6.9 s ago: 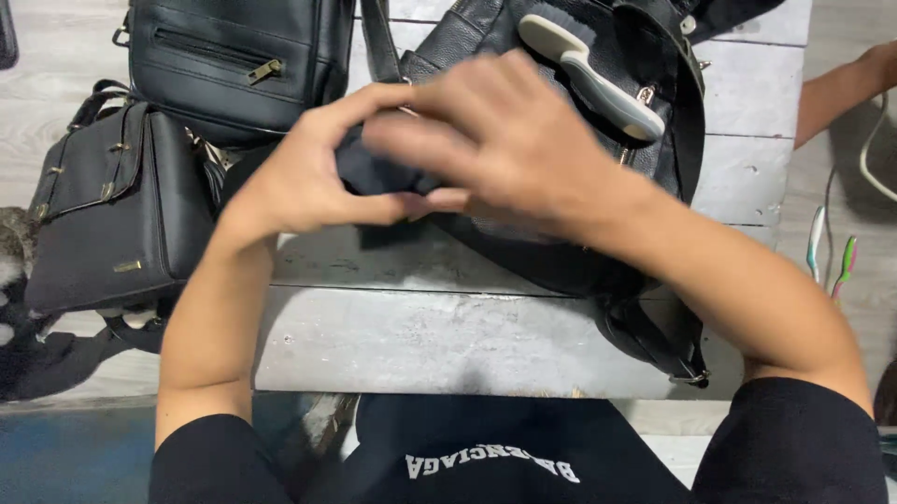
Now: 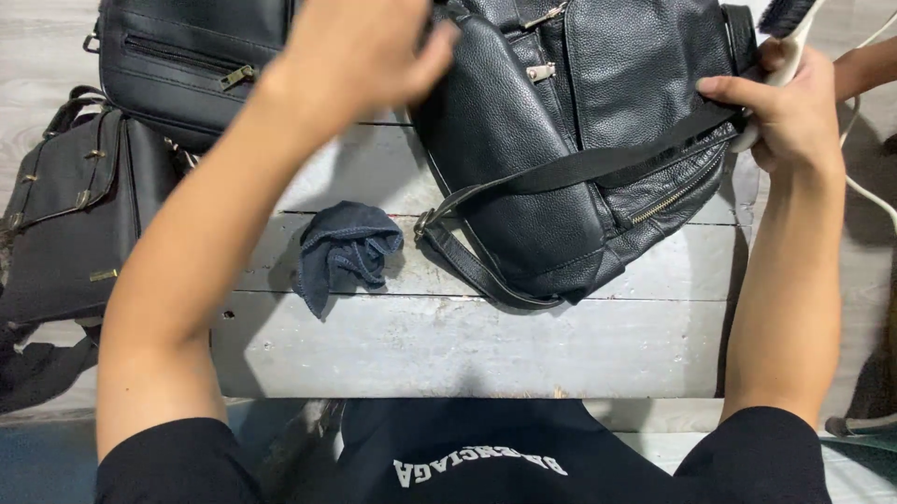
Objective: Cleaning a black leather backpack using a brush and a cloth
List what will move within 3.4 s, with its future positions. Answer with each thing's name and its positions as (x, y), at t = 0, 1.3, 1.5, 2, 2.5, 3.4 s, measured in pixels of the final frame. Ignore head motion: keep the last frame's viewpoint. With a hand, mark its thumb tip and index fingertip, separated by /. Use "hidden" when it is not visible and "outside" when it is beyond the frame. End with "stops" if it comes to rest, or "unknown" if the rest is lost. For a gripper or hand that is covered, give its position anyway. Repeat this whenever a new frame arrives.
black pebbled leather backpack: (575, 126) (569, 130) (566, 129) (542, 118) (535, 120) (532, 136)
white cleaning brush with black bristles: (785, 56) (767, 63) (761, 60) (724, 81) (715, 84) (710, 92)
right hand: (700, 83)/(735, 64) (695, 84)/(736, 98) (692, 83)/(727, 91) (651, 109)/(683, 91) (641, 116)/(667, 91) (639, 129)/(661, 104)

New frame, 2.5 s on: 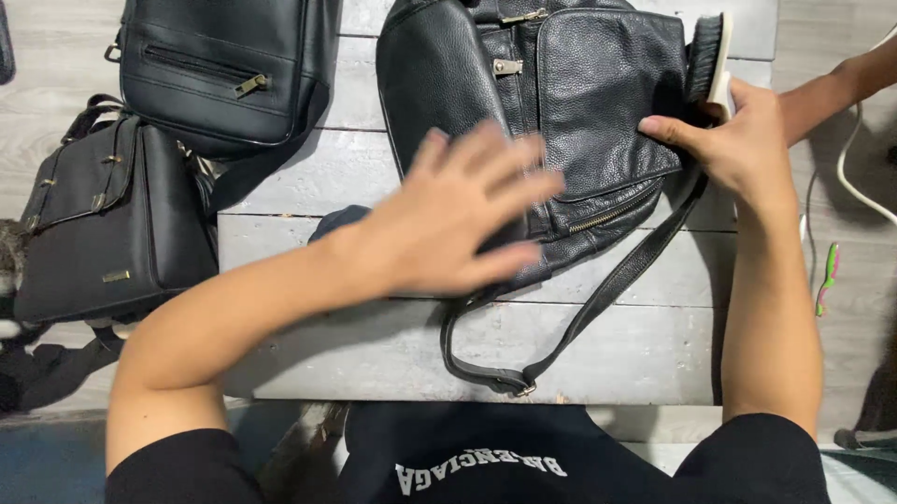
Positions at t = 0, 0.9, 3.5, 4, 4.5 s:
white cleaning brush with black bristles: (716, 91) (712, 99) (492, 56) (505, 133) (478, 195)
left hand: (535, 255)/(548, 175) (510, 99)/(453, 4) (433, 64)/(448, 29) (442, 72)/(446, 31) (428, 62)/(444, 36)
right hand: (644, 122)/(670, 98) (642, 135)/(664, 110) (500, 72)/(500, 44) (511, 147)/(493, 114) (484, 207)/(459, 172)

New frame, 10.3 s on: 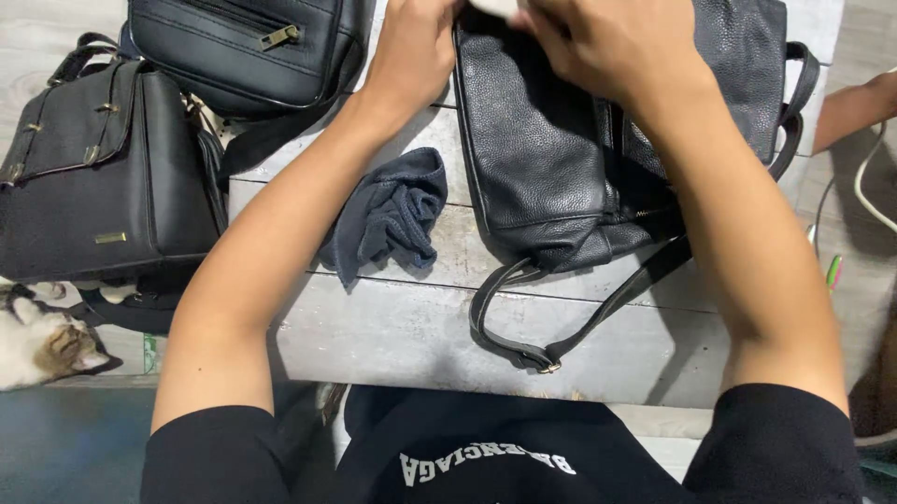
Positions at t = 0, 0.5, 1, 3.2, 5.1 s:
black pebbled leather backpack: (610, 112) (609, 101) (616, 99) (616, 115) (587, 125)
white cleaning brush with black bristles: (555, 150) (571, 195) (542, 222) hidden (658, 104)
dark blue-gray cloth: (390, 214) (390, 214) (390, 214) (390, 214) (472, 38)
left hand: (448, 7)/(460, 10) (493, 10)/(489, 11) (478, 12)/(486, 18) (454, 35)/(488, 1) (433, 71)/outside

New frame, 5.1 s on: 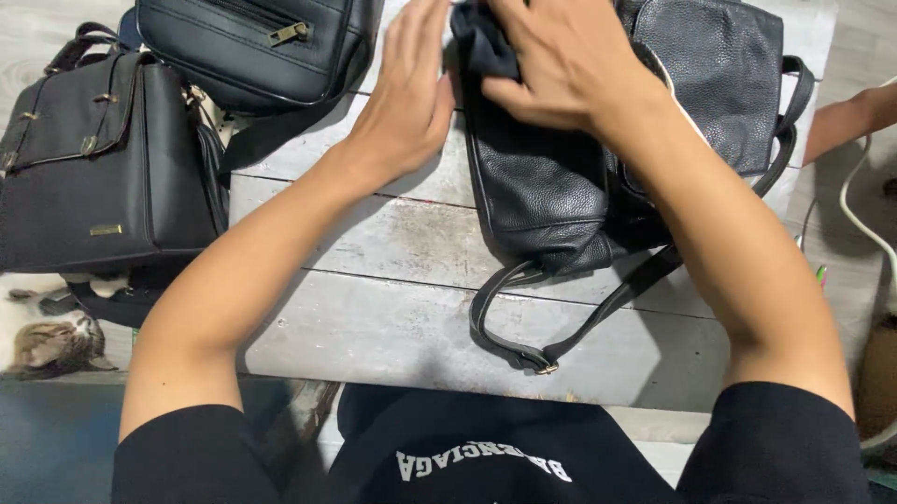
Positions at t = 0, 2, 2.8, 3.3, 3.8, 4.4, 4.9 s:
dark blue-gray cloth: (484, 42) (524, 36) (514, 13) (508, 195) (518, 204) (530, 215) (560, 178)
left hand: (443, 73)/(448, 0) (454, 88)/(494, 34) (455, 90)/(491, 37) (448, 88)/(470, 19) (452, 84)/(472, 32) (452, 84)/(476, 21) (458, 84)/(481, 23)
right hand: (490, 79)/(498, 3) (528, 80)/(541, 27) (533, 54)/(533, 7) (510, 232)/(501, 184) unknown

